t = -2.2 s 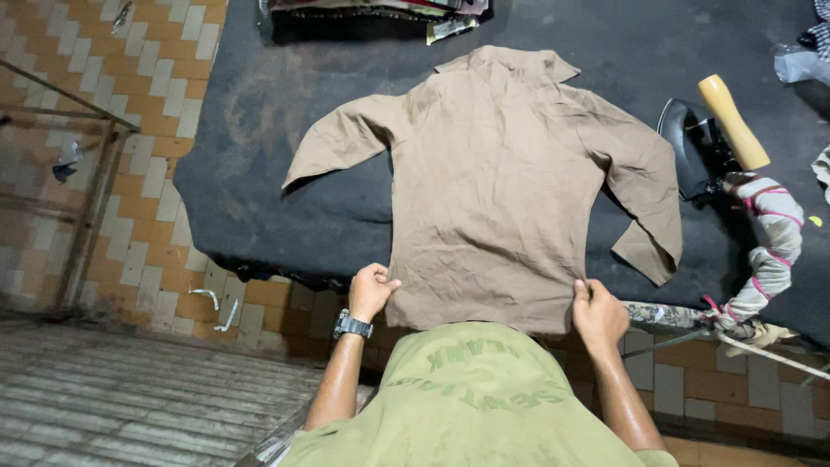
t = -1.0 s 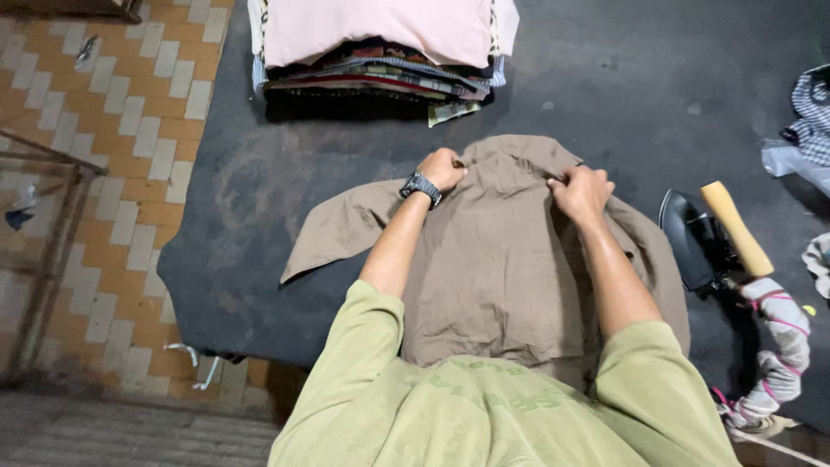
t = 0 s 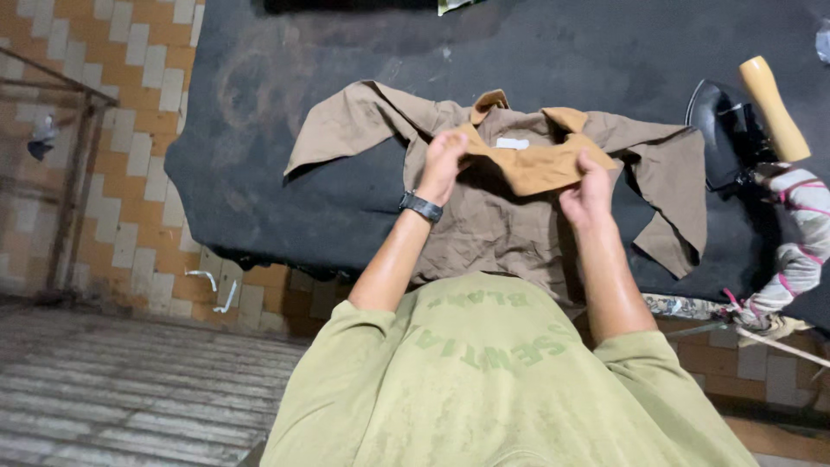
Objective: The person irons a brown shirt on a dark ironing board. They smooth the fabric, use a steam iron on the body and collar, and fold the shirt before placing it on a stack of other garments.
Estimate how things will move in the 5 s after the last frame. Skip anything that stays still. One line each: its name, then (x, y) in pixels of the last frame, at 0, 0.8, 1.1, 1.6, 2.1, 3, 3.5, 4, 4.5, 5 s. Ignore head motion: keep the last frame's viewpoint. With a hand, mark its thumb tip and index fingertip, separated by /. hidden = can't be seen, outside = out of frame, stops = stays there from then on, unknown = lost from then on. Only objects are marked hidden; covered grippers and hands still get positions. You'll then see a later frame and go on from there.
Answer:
brown shirt with tan collar: (499, 201) (492, 227) (487, 220) (507, 217) (501, 197) (508, 189) (510, 186) (511, 181) (493, 185) (498, 184)
steam iron with wooden handle: (739, 130) (739, 130) (739, 130) (739, 130) (739, 130) (739, 130) (739, 130) (726, 94) (508, 60) (564, 76)
left hand: (459, 133)/(469, 131) (469, 166)/(454, 146) (443, 139)/(445, 139) (474, 207)/(468, 196) (469, 115)/(484, 80) (452, 80)/(450, 73) (448, 82)/(449, 75) (452, 85)/(446, 76) (444, 75)/(440, 72) (402, 100)/(387, 104)
right hand: (584, 146)/(571, 137) (528, 216)/(524, 200) (537, 233)/(554, 198) (566, 212)/(559, 197) (588, 135)/(592, 105) (581, 83)/(591, 81) (598, 90)/(606, 79) (748, 103)/(765, 96) (494, 78)/(513, 49) (557, 83)/(584, 62)

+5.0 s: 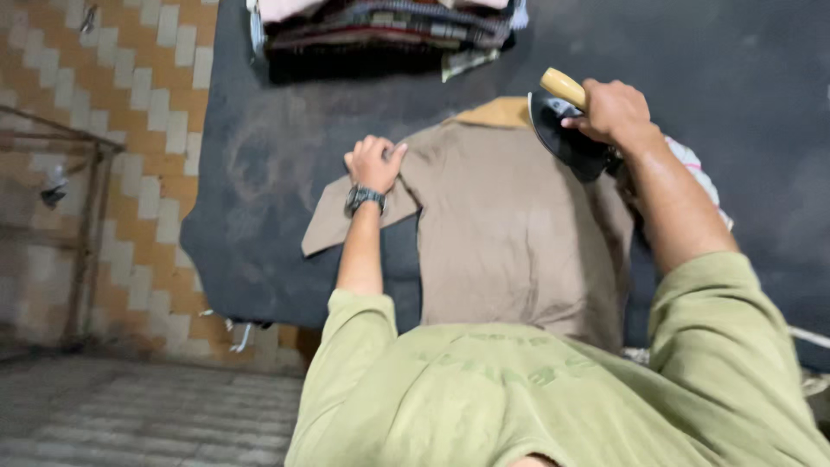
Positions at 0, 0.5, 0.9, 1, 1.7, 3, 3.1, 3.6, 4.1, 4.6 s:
brown shirt with tan collar: (508, 227) (512, 222) (510, 225) (514, 220) (507, 216) (503, 220) (508, 222) (499, 220) (490, 214) (520, 233)
steam iron with wooden handle: (571, 127) (593, 164) (767, 150) (821, 147) outside stops
left hand: (407, 148)/(393, 152) (401, 146)/(385, 148) (424, 146)/(415, 139) (472, 164)/(463, 156) (472, 197)/(478, 195) (430, 148)/(421, 141) (434, 149)/(425, 144) (332, 171)/(308, 166) (299, 182)/(290, 183) (353, 117)/(349, 92)
right hand: (563, 128)/(588, 106) (597, 177)/(622, 155) (766, 158)/(801, 138) (779, 161)/(812, 152) (654, 187)/(662, 167) (583, 212)/(590, 198) (598, 221)/(594, 213) (599, 259)/(610, 244) (613, 267)/(623, 249) (650, 240)/(663, 244)

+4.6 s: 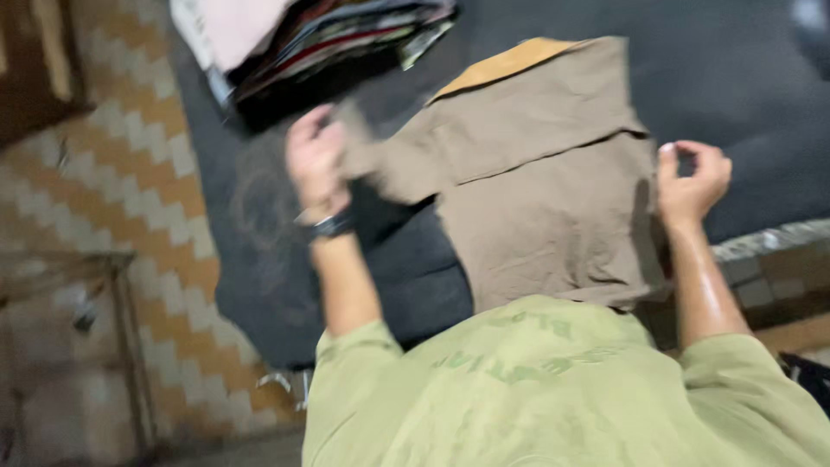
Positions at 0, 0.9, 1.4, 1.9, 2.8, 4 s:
steam iron with wooden handle: (814, 32) (814, 32) (740, 55) (673, 75) (593, 77) (692, 70)
left hand: (337, 135)/(325, 112) (424, 145)/(415, 144) (423, 139)/(414, 136) (452, 192)/(427, 177) (457, 200)/(423, 179) (429, 194)/(414, 174)
right hand: (666, 145)/(680, 145) (588, 107)/(602, 89) (717, 92)/(724, 84) (668, 89)/(669, 62) (594, 101)/(607, 48) (689, 88)/(717, 38)

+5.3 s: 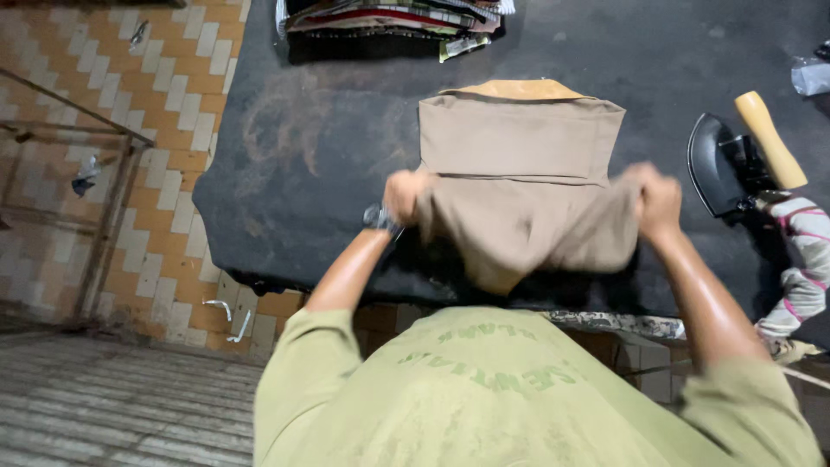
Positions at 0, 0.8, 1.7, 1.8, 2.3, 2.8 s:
brown shirt with tan collar: (519, 182) (524, 134) (517, 179) (518, 178) (516, 192) (518, 196)
left hand: (421, 185)/(435, 170) (423, 137)/(422, 148) (436, 205)/(417, 188) (466, 189)/(453, 174) (515, 133)/(520, 130) (503, 147)/(510, 138)
right hand: (619, 187)/(620, 178) (614, 157)/(620, 161) (596, 221)/(618, 205) (585, 194)/(599, 184) (548, 125)/(567, 120) (554, 141)/(556, 135)

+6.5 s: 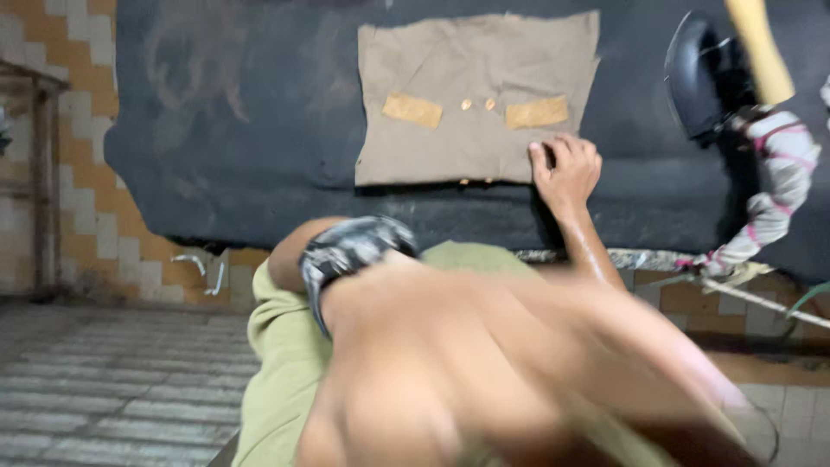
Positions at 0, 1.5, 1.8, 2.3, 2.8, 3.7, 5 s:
steam iron with wooden handle: (720, 71) (555, 32) (546, 31) (371, 57) (589, 41) (553, 127) (618, 112)
left hand: outside (375, 172)/(369, 166) (386, 172)/(380, 160) (385, 169)/(383, 164) (382, 170)/(377, 163) (380, 159)/(370, 153) (390, 170)/(379, 167)
right hand: (537, 146)/(549, 145) (572, 27)/outside (564, 29)/outside (392, 55)/(351, 13) (603, 42)/outside (587, 131)/(576, 73) (633, 138)/(656, 62)

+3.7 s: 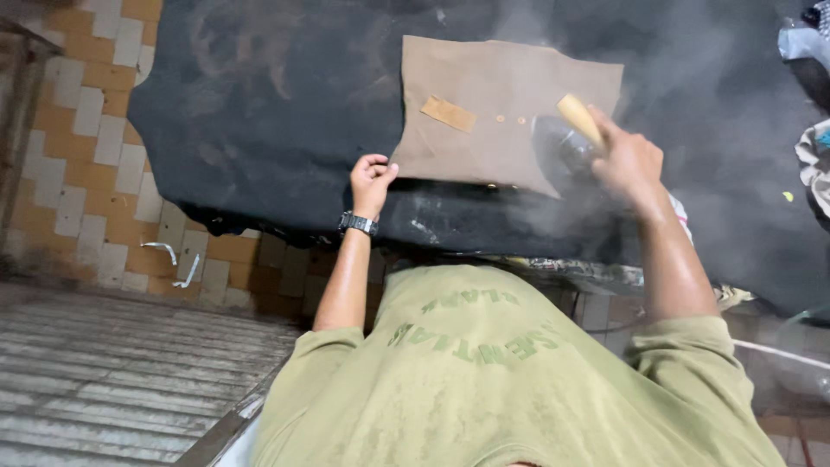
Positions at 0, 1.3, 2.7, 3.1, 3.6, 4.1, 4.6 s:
brown shirt with tan collar: (499, 114) (499, 114) (502, 119) (480, 120) (471, 107) (476, 113) (480, 121)
steam iron with wooden handle: (573, 149) (622, 145) (703, 134) stops
left hand: (397, 162)/(388, 156) (404, 174)/(393, 171) (417, 183)/(427, 161) (399, 85)/(386, 88) (396, 64)/(396, 71) (406, 96)/(383, 114) (403, 102)/(407, 93)
right hand: (597, 160)/(593, 107) (635, 173)/(660, 109) (579, 183)/(591, 175) (470, 181)/(484, 172) (451, 190)/(464, 165) (458, 194)/(472, 171) (461, 206)/(473, 183)

